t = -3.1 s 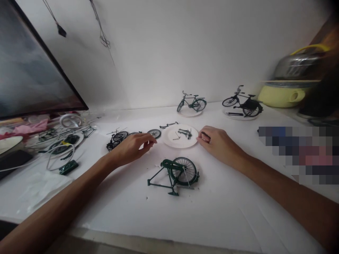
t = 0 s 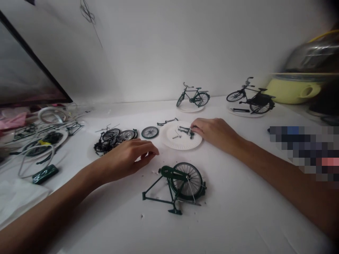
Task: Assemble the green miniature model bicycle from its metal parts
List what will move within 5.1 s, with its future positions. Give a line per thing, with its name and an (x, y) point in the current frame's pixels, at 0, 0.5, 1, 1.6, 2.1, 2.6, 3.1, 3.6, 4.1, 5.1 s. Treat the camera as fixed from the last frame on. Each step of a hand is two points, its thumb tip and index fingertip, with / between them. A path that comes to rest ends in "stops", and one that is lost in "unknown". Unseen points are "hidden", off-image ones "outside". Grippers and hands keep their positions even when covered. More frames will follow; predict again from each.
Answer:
tiny model bicycle pedal: hidden hidden hidden hidden hidden hidden (180, 133) (168, 149) (154, 148) (155, 145)
left hand: (152, 156)/(158, 156) (156, 156)/(160, 156) (153, 153)/(158, 153) (152, 151)/(155, 151) (143, 140)/(146, 139) (145, 143)/(149, 143) (153, 147)/(159, 139) (159, 157)/(172, 157) (154, 150)/(156, 148) (159, 147)/(159, 146)
right hand: (192, 129)/(194, 131) (197, 130)/(194, 134) (193, 130)/(195, 136) (193, 128)/(193, 132) (193, 126)/(192, 129) (192, 131)/(195, 133) (183, 133)/(184, 135) (166, 151)/(170, 153) (192, 128)/(191, 129) (187, 133)/(190, 136)

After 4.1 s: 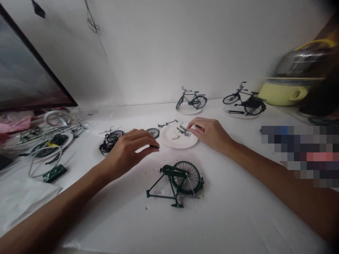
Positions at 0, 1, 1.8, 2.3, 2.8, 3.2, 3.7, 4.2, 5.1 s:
small black screwdriver: hidden hidden hidden hidden hidden hidden (198, 153) (186, 174) (191, 158)
tiny model bicycle pedal: (158, 147) (158, 145) hidden hidden (162, 157) (164, 161) stops
left hand: (158, 149)/(159, 147) (162, 147)/(161, 145) (161, 139)/(160, 139) (159, 147)/(161, 149) (164, 161)/(170, 159) (163, 162)/(169, 164) (162, 166)/(167, 151) (162, 165)/(171, 146) (162, 167)/(171, 149)
right hand: (191, 129)/(191, 130) (187, 134)/(189, 137) (183, 134)/(180, 137) unknown

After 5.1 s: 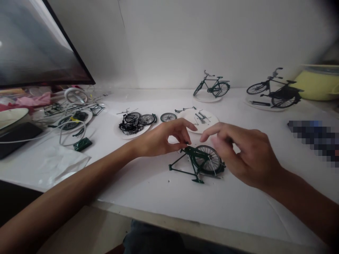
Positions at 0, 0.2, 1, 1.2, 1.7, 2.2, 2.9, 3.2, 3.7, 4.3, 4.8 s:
small black screwdriver: (229, 139) (234, 134) (206, 140) (206, 140) (203, 142) (200, 141) (199, 143) (198, 142) (196, 139) (199, 138) (195, 140)
left hand: (187, 148)/(197, 131) (186, 147)/(197, 132) (187, 146)/(197, 134) (188, 147)/(198, 134) (187, 146)/(196, 135) (186, 146)/(191, 141) (187, 157)/(193, 146) (189, 158)/(191, 150) (189, 157)/(192, 149) (190, 159)/(193, 148) (190, 159)/(194, 147)
right hand: (212, 139)/(208, 147) (229, 129)/(212, 140) (195, 142)/(189, 134) (194, 143)/(189, 136) (196, 146)/(185, 132) (193, 146)/(186, 137) (192, 147)/(190, 145) (191, 146)/(189, 140) (193, 138)/(192, 138) (196, 140)/(190, 133) (196, 142)/(186, 131)

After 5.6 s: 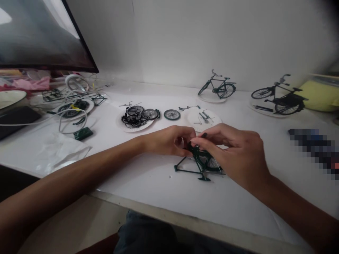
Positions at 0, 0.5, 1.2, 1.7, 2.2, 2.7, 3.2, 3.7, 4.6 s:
green model bicycle frame with rear wheel: (200, 161) (199, 161) (200, 162) (205, 160) (212, 135) (207, 134) (208, 142) (205, 135) (202, 138)
small black screwdriver: (201, 138) (203, 137) (201, 139) (205, 141) (236, 138) (227, 135) (222, 146) (221, 145) (220, 143)
left hand: (193, 157)/(194, 147) (194, 157)/(197, 146) (193, 157)/(199, 147) (194, 155)/(193, 147) (195, 129)/(194, 128) (194, 132)/(196, 126) (201, 147)/(209, 140) (201, 145)/(207, 140) (202, 131)/(200, 127)
right hand: (195, 139)/(200, 139) (199, 139)/(195, 137) (196, 141)/(198, 144) (199, 142)/(207, 146) (217, 140)/(214, 132) (211, 131)/(215, 143) (214, 127)/(218, 149) (205, 140)/(206, 150) (203, 141)/(202, 147)

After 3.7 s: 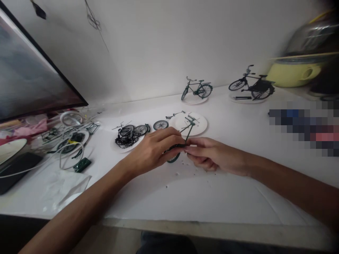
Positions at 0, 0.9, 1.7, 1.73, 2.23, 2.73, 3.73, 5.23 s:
green model bicycle frame with rear wheel: (180, 143) (177, 146) (184, 143) (185, 142) (189, 146) (188, 148) (183, 137) (182, 133)
small black screwdriver: (200, 147) (199, 145) (207, 141) (209, 139) (201, 137) (211, 140) hidden hidden
left hand: (182, 151)/(186, 145) (179, 138)/(177, 136) (180, 144)/(186, 133) (179, 143)/(186, 133) (182, 144)/(185, 139) (182, 148)/(188, 143) (180, 143)/(188, 138) (178, 142)/(187, 139)
right hand: (185, 145)/(190, 153) (184, 147)/(186, 152) (192, 137)/(190, 144) (195, 134)/(191, 142) (206, 130)/(201, 140) (199, 142)/(199, 147) (199, 151)/(199, 159) (191, 143)/(191, 152)

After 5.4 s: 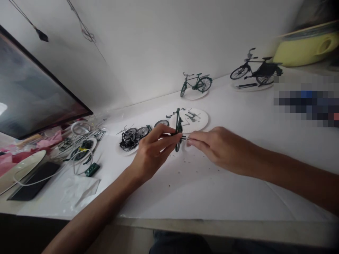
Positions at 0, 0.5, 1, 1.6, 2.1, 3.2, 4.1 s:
green model bicycle frame with rear wheel: (179, 131) (180, 132) (183, 132) (179, 131) (188, 147) (184, 148) (175, 137)
small black screwdriver: hidden hidden hidden hidden (208, 130) (201, 139) (201, 137)
left hand: (176, 141)/(185, 138) (179, 142)/(186, 138) (181, 143)/(188, 137) (170, 129)/(172, 124) (178, 137)/(180, 129) (181, 141)/(185, 136) (184, 148)/(181, 135)
right hand: (190, 142)/(190, 150) (192, 144)/(195, 152) (189, 142)/(195, 150) (204, 106)/(221, 125) (191, 138)/(191, 135) (187, 147)/(188, 146) (186, 142)/(184, 147)

